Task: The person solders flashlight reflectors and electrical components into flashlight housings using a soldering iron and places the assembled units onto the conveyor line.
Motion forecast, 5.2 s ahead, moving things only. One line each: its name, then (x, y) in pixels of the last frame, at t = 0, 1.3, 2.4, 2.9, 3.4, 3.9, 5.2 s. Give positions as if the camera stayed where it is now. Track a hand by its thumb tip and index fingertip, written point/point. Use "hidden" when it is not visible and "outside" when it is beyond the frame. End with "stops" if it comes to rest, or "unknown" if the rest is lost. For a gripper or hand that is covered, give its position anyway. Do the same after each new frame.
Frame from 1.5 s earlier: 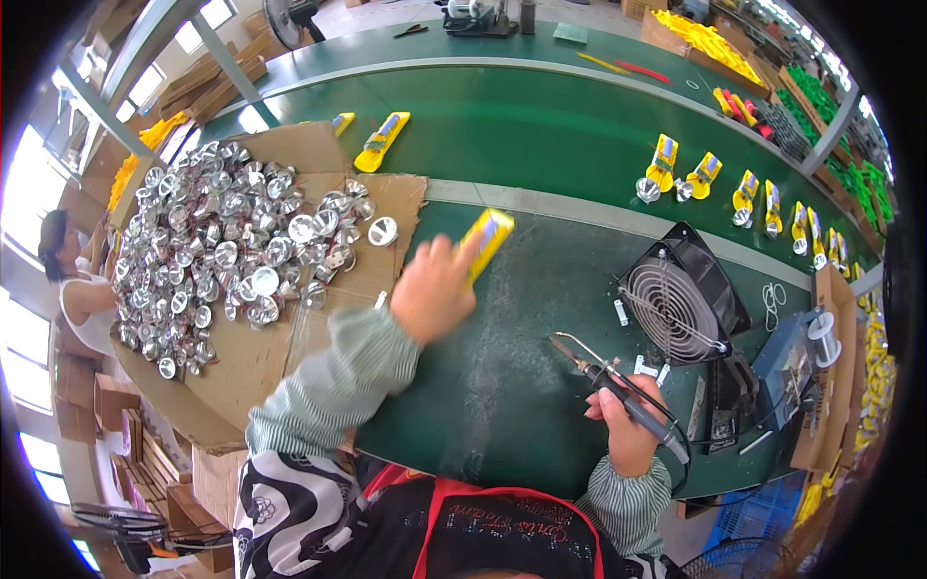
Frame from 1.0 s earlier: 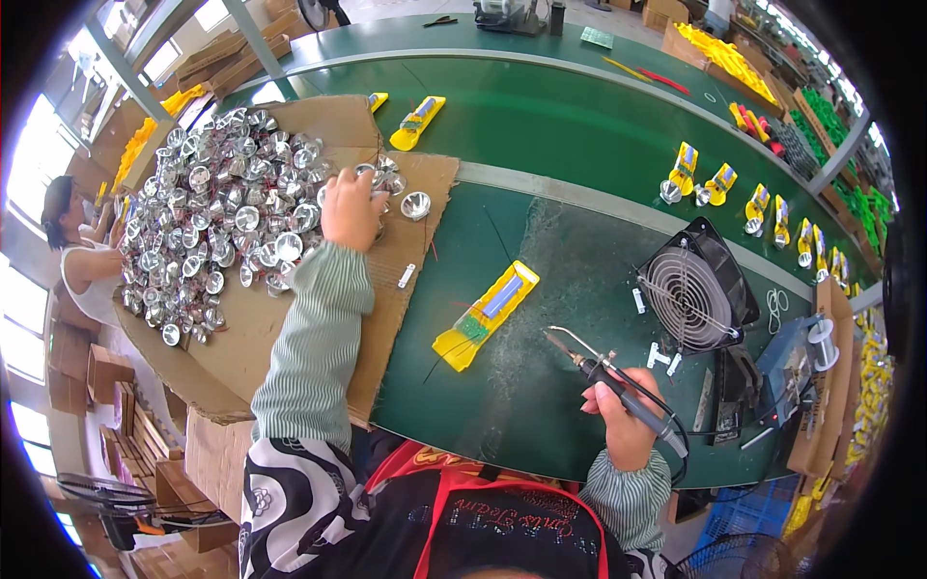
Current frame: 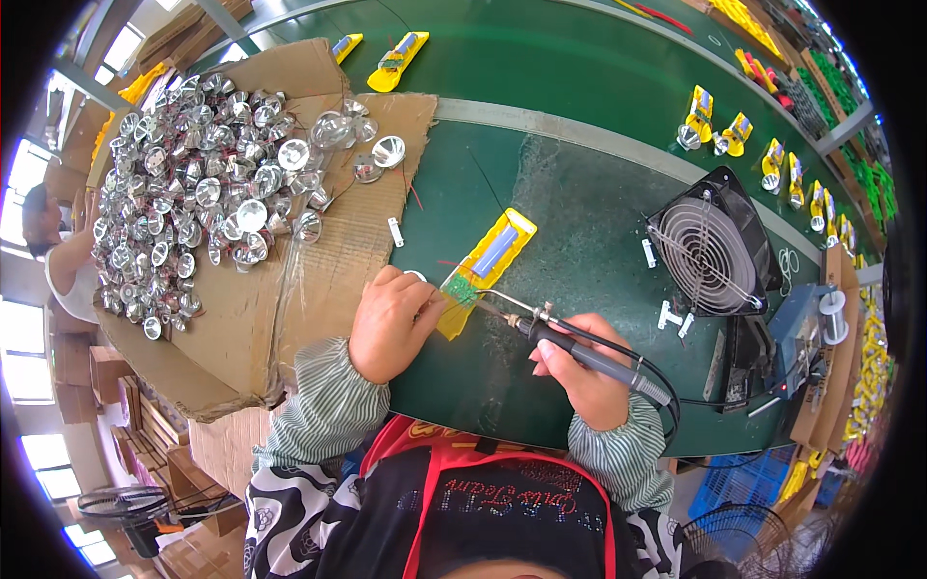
soldering iron: (585, 355) (598, 351) (589, 343) (572, 339) (568, 335) (594, 339) (672, 346)
yellow flashlight housing: (482, 269) (482, 269) (482, 269) (482, 269) (482, 269) (482, 269) (650, 97)
left hand: (438, 306)/(432, 304) (438, 314)/(434, 308) (419, 311)/(425, 292) (438, 299)/(431, 298) (439, 302)/(432, 299) (438, 304)/(433, 300) (633, 129)/(621, 84)
right hand: (545, 349)/(551, 334) (559, 344)/(567, 330) (550, 339)/(557, 323) (534, 335)/(540, 321) (529, 331)/(535, 318) (556, 330)/(563, 317) (652, 335)/(660, 326)

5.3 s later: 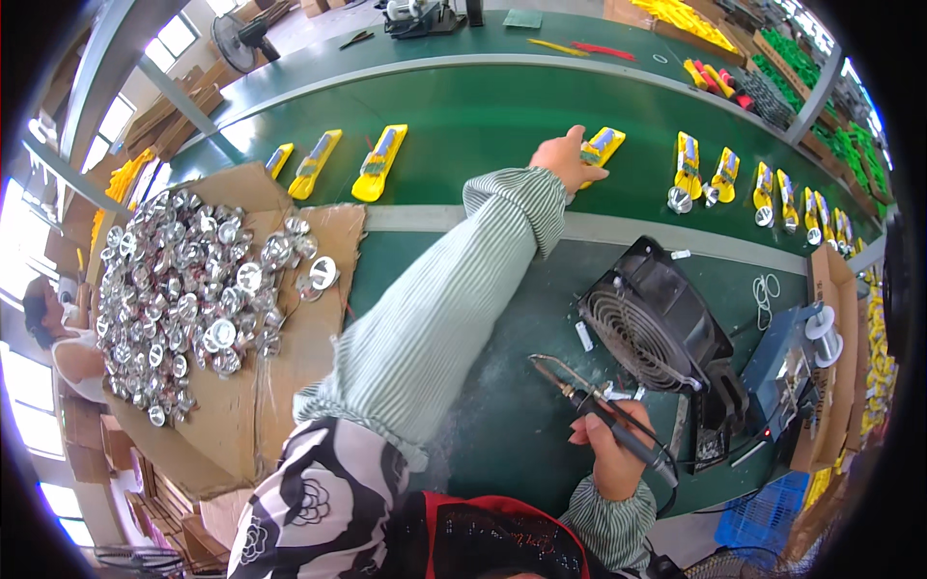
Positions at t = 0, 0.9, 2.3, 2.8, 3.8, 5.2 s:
soldering iron: (611, 426) (611, 427) (540, 493) (528, 481) (544, 486) (534, 476)
yellow flashlight housing: (597, 152) (664, 173) stops
yellow flashlight housing: (380, 162) (419, 230) (445, 411) stops
left hand: (602, 180)/(580, 135) (414, 261)/(409, 197) (408, 443)/(405, 437) (407, 445)/(405, 440) (401, 445)/(401, 438) (406, 438)/(402, 435)
right hand: (590, 418)/(600, 408) (584, 419)/(595, 404) (502, 490)/(506, 474) (491, 479)/(496, 464) (506, 481)/(513, 466) (493, 471)/(498, 458)

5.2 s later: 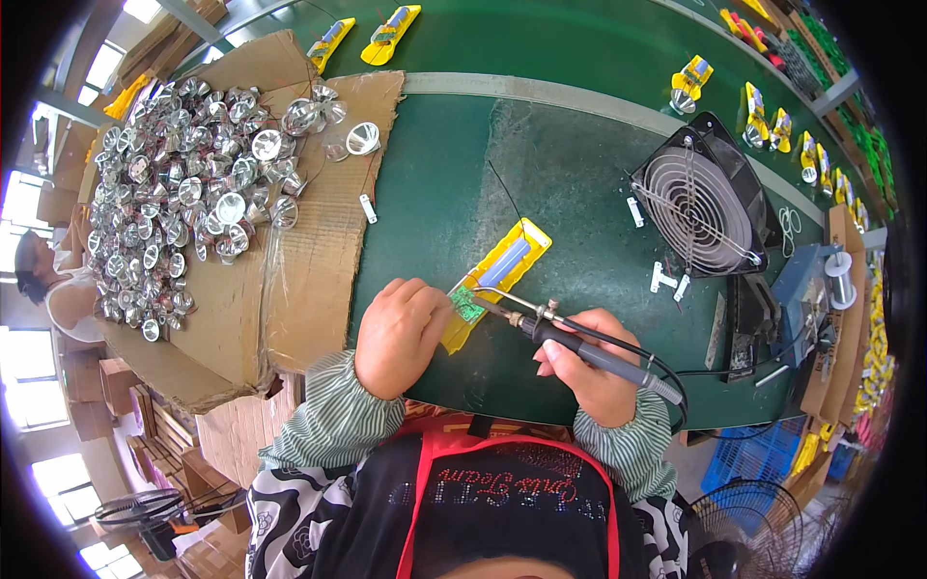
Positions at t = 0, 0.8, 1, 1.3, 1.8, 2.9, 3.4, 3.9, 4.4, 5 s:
soldering iron: (594, 355) (644, 335) (658, 332) (664, 323) (663, 325) (647, 343) (636, 349) (585, 340) (568, 330) (588, 338)
yellow flashlight housing: (491, 281) (499, 278) (530, 184) (635, 64) (688, 67) stops
yellow flashlight housing: (390, 35) (390, 35) (390, 35) (390, 35) (428, 17) (468, 258) stops
left hand: (444, 314)/(440, 310) (454, 339)/(444, 304) (492, 250)/(476, 208) (619, 100)/(600, 73) (422, 36)/(410, 9) (361, 197)/(374, 179) (387, 206)/(386, 195) (423, 291)/(420, 288) (426, 300)/(418, 299) (426, 300)/(419, 297)
right hand: (549, 347)/(554, 333) (611, 326)/(619, 311) (625, 316)/(632, 303) (638, 310)/(645, 300) (635, 306)/(642, 300) (618, 331)/(626, 316) (601, 335)/(609, 320) (539, 333)/(545, 317) (524, 328)/(531, 313) (547, 333)/(553, 318)

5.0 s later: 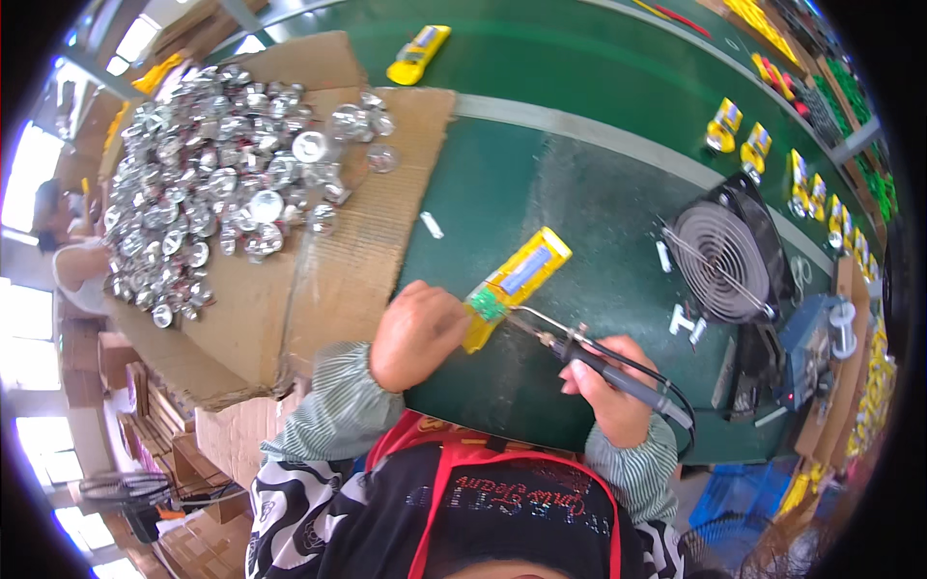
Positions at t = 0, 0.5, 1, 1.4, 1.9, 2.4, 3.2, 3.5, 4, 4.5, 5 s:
soldering iron: (616, 376) (612, 372) (597, 363) (596, 363) (627, 375) (674, 369) (654, 353) (667, 365) (664, 375) (655, 390) (630, 390)
yellow flashlight housing: (510, 285) (510, 285) (510, 285) (510, 285) (512, 287) (606, 170) (738, 144) stops
yellow flashlight housing: (419, 54) (419, 54) (419, 54) (419, 54) (419, 54) (419, 54) (426, 55) (479, 92) (503, 286) stops
silver reflector with wires: hidden hidden hidden hidden hidden (563, 232) (713, 158) stops
silver reflector with wires: (381, 158) (381, 158) (381, 158) (381, 158) (381, 158) (381, 158) (381, 158) (381, 158) (381, 158) (400, 187) (407, 335)
left hand: (464, 324)/(458, 320) (464, 312)/(460, 306) (471, 315)/(464, 311) (469, 316)/(464, 311) (471, 331)/(460, 313) (578, 206)/(566, 185) (436, 68)/(427, 31) (470, 110)/(473, 68) (472, 287)/(466, 234) (377, 184)/(377, 178) (418, 288)/(424, 267)
right hand: (579, 368)/(585, 354) (573, 362)/(581, 349) (557, 356)/(564, 343) (557, 354)/(565, 342) (590, 363)/(598, 351) (646, 352)/(653, 342) (635, 341)/(638, 333) (639, 347)/(646, 336) (637, 358)/(645, 348) (626, 373)/(635, 360) (596, 376)/(606, 362)

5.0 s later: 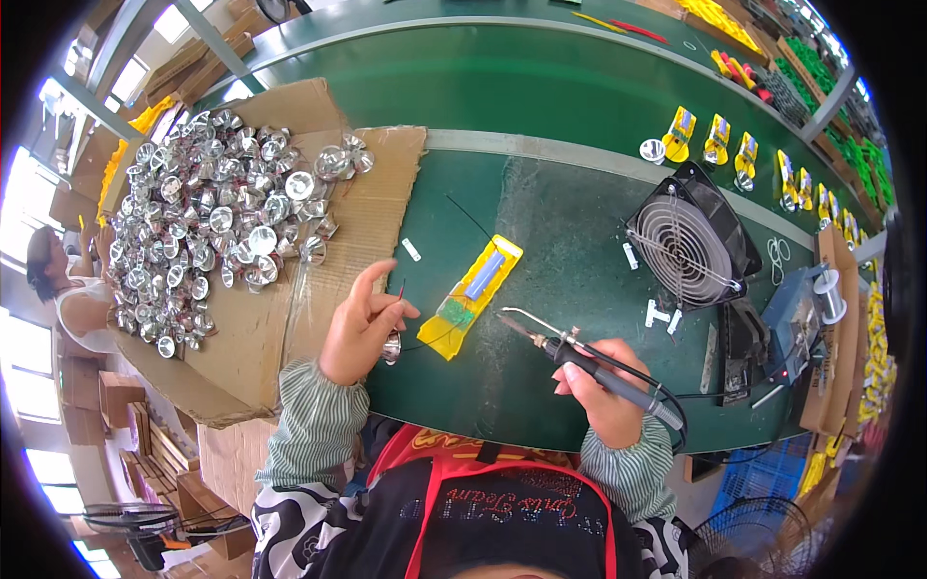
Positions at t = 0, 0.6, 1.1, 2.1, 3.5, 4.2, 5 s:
soldering iron: (605, 378) (568, 355) (562, 352) (576, 361) (627, 367) (659, 385) (632, 382)
yellow flashlight housing: (469, 297) (469, 297) (469, 297) (469, 297) (469, 297) (483, 311) (485, 311)
silver reflector with wires: (390, 347) hidden hidden hidden (420, 360) (557, 312) (559, 315)
left hand: (398, 306)/(402, 287) (436, 326)/(429, 323) (436, 329)/(430, 326) (438, 330)/(435, 325) (437, 331)/(441, 323) (465, 329)/(461, 299) (484, 306)/(482, 300)
right hand: (569, 369)/(578, 355) (527, 352)/(532, 339) (521, 349)/(526, 338) (533, 357)/(536, 343) (593, 356)/(598, 344) (626, 368)/(633, 357) (601, 371)/(609, 357)

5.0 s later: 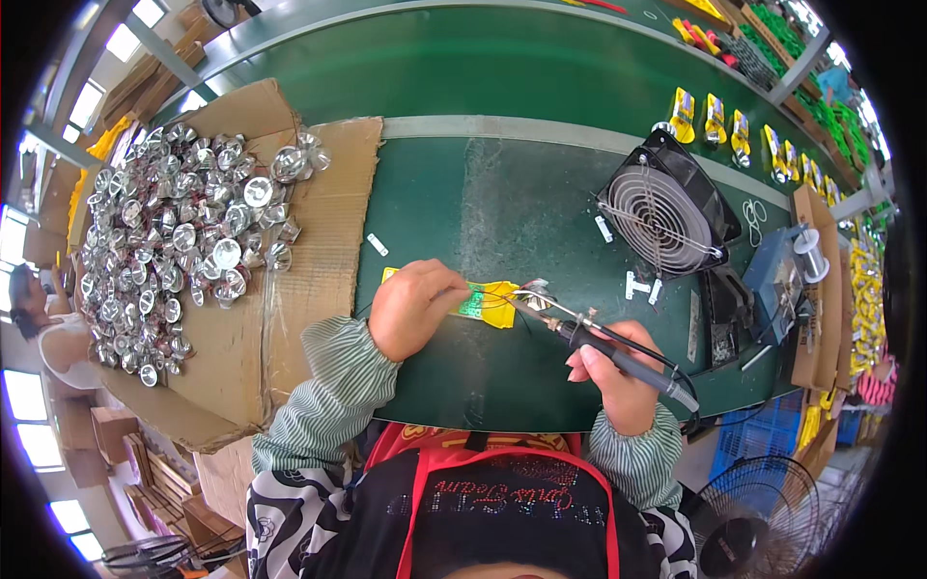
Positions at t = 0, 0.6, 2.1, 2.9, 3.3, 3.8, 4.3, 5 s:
soldering iron: (620, 359) (588, 349) (616, 358) (606, 358) (595, 351) (589, 350) (632, 341) (634, 323)
left hand: (460, 295)/(457, 290) (454, 306)/(450, 302) (454, 303)/(452, 292) (438, 294)/(435, 286) (452, 313)/(452, 304) (451, 315)/(454, 307) (451, 313)/(452, 306) (423, 301)/(427, 267)
right hand: (587, 350)/(594, 335) (549, 345)/(552, 330) (577, 350)/(584, 338) (566, 350)/(568, 336) (551, 348)/(554, 338) (546, 351)/(549, 336) (593, 336)/(598, 320) (610, 314)/(610, 305)

